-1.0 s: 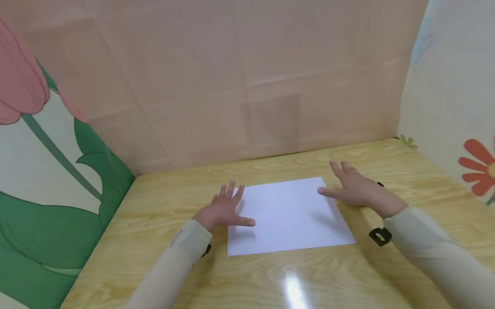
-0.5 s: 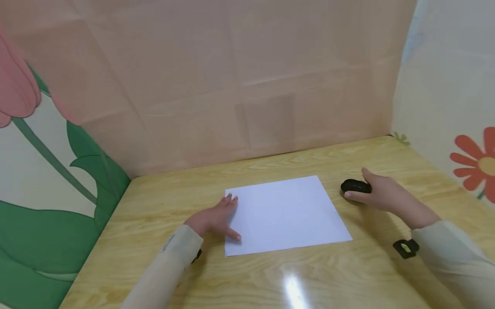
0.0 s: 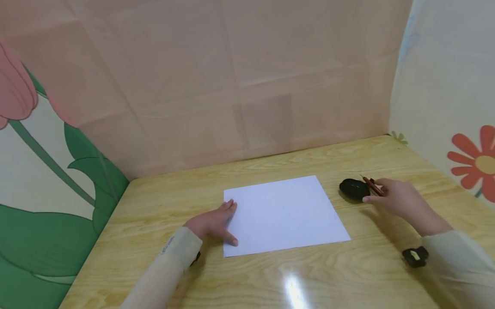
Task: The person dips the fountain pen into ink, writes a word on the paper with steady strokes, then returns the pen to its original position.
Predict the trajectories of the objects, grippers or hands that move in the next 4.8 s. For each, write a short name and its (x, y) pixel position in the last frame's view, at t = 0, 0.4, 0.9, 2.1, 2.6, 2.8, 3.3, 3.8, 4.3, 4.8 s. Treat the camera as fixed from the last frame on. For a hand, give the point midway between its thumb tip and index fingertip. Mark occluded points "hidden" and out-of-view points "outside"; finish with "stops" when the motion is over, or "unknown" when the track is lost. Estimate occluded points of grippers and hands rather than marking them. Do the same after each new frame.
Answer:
dark red fountain pen: (375, 188) (375, 188) (379, 193) (381, 189) (383, 183) (379, 181) (370, 170) (364, 173) stops
right hand: (378, 194) (387, 194) (393, 203) (398, 197) (398, 186) (394, 179) (384, 161) (371, 165) (368, 171) (368, 180)

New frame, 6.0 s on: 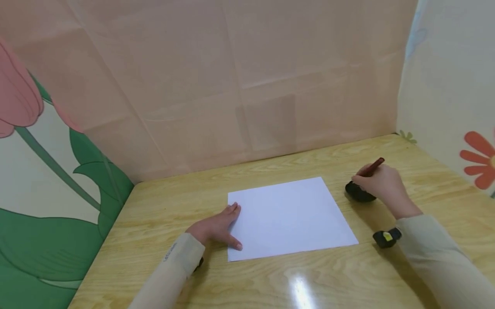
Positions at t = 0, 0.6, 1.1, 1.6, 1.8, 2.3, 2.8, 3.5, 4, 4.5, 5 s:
dark red fountain pen: (369, 171) (330, 163) (294, 170) (272, 182) (267, 187) (265, 189) (262, 191) (263, 192) (268, 191) (276, 191) (282, 189)
right hand: (364, 180) (319, 168) (286, 175) (266, 187) (263, 191) (261, 195) (261, 198) (262, 199) (266, 199) (274, 197) (279, 196)

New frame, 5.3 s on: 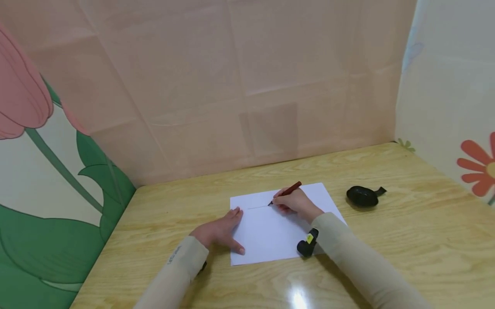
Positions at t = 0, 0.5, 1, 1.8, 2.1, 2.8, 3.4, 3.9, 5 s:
dark red fountain pen: (285, 193) (291, 192) (295, 192) (303, 191) (307, 190) (315, 190) (322, 189) (327, 187) (333, 186)
right hand: (283, 200) (289, 199) (293, 199) (302, 197) (304, 197) (312, 196) (319, 195) (324, 194) (330, 191)

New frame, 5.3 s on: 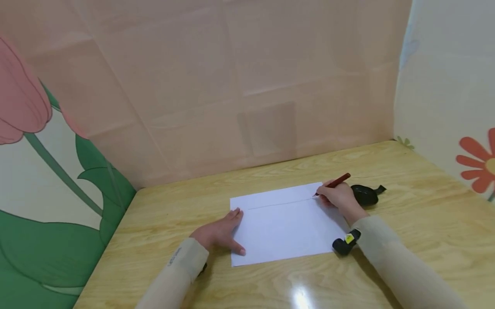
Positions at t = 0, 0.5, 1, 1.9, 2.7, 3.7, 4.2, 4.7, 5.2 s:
dark red fountain pen: hidden (313, 179) (290, 181) (279, 185) (275, 187) (274, 193) (273, 196) (272, 200) (270, 205)

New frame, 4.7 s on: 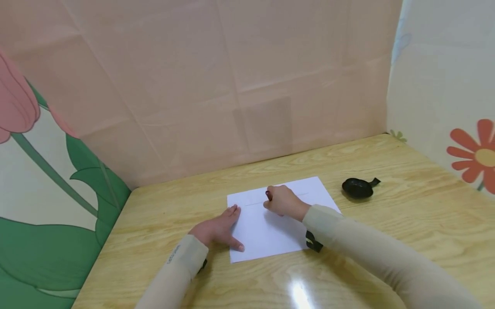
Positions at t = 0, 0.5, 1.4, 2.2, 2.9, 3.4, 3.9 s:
dark red fountain pen: (269, 196) (268, 201) (265, 215) (261, 226) (256, 239) (256, 241) (283, 199)
right hand: (277, 204) (275, 209) (273, 221) (270, 230) (265, 242) (264, 244) (278, 205)

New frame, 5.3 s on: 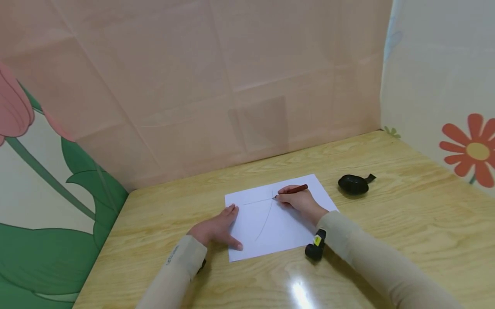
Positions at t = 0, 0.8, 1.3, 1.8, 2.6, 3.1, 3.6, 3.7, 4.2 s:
dark red fountain pen: (291, 191) (294, 194) (297, 195) (302, 197) (310, 199) (313, 201) (317, 203) (317, 203) (320, 205)
right hand: (287, 196) (290, 198) (293, 201) (297, 202) (304, 205) (307, 207) (310, 208) (311, 208) (314, 210)

